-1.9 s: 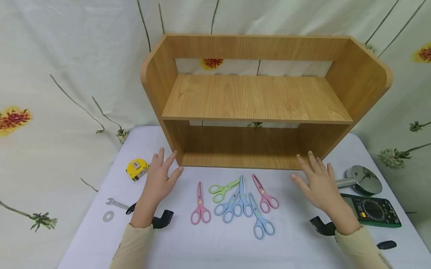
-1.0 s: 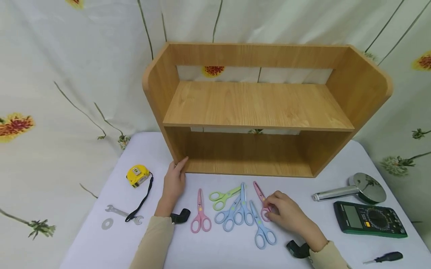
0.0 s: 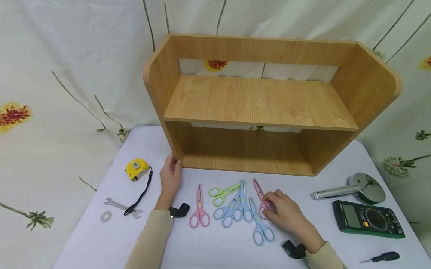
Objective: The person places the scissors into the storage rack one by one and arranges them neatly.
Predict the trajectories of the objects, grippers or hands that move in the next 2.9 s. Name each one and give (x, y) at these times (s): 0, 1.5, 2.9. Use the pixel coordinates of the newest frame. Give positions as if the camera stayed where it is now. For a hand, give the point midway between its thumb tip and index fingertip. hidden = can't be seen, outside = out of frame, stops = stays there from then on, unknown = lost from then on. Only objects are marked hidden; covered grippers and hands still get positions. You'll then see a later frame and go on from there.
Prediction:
pink scissors: (263, 198) (220, 113) (184, 94)
right hand: (255, 206) (208, 128) (173, 98)

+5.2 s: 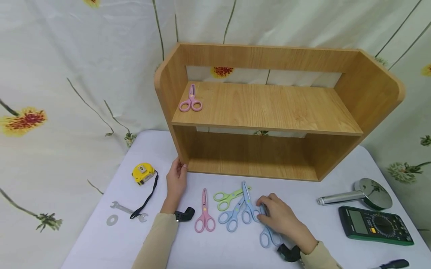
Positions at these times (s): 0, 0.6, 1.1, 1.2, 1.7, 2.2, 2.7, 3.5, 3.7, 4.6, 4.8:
light blue scissors: (267, 226) (272, 225) (275, 203) (273, 203) (281, 199) (270, 196) (266, 202) (255, 182) (247, 151) (211, 100) (211, 100)
right hand: (249, 211) (255, 204) (260, 189) (256, 192) (260, 189) (255, 194) (256, 204) (244, 193) (232, 166) (200, 107) (201, 107)

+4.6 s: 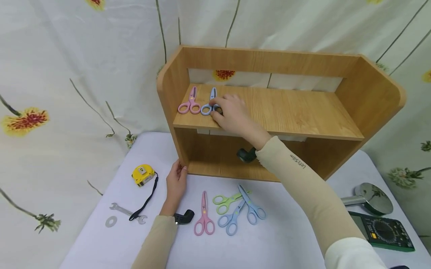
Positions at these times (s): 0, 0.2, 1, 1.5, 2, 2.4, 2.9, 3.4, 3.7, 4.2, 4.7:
right hand: (202, 109) (202, 109) (220, 143) (235, 186) (235, 201) (237, 201) (237, 195) (239, 197) (239, 199) stops

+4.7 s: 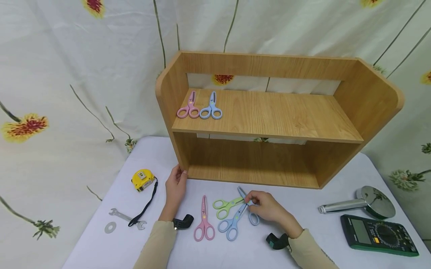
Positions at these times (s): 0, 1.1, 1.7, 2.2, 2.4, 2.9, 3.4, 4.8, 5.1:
light blue scissors: (251, 206) (247, 178) (239, 141) (232, 108) stops
right hand: (239, 205) (237, 180) (227, 143) (222, 107) (222, 107) (227, 136) (228, 216) (233, 211) (233, 210)

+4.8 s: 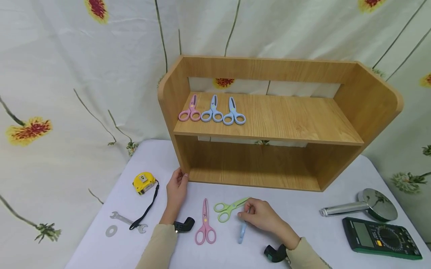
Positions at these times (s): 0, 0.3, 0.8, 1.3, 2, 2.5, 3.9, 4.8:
right hand: (234, 213) (235, 213) (233, 214) (233, 213) (230, 219) (234, 223) (232, 222) (233, 216)

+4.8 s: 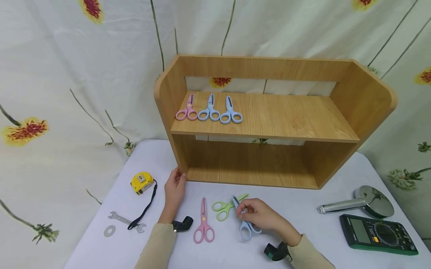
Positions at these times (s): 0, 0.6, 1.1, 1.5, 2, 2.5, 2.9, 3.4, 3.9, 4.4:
light blue scissors: (243, 220) (255, 107) (253, 113) stops
right hand: (231, 215) (243, 113) (239, 113) (244, 109) (236, 183) (221, 216) (218, 218) (215, 218) (218, 221) (218, 220)

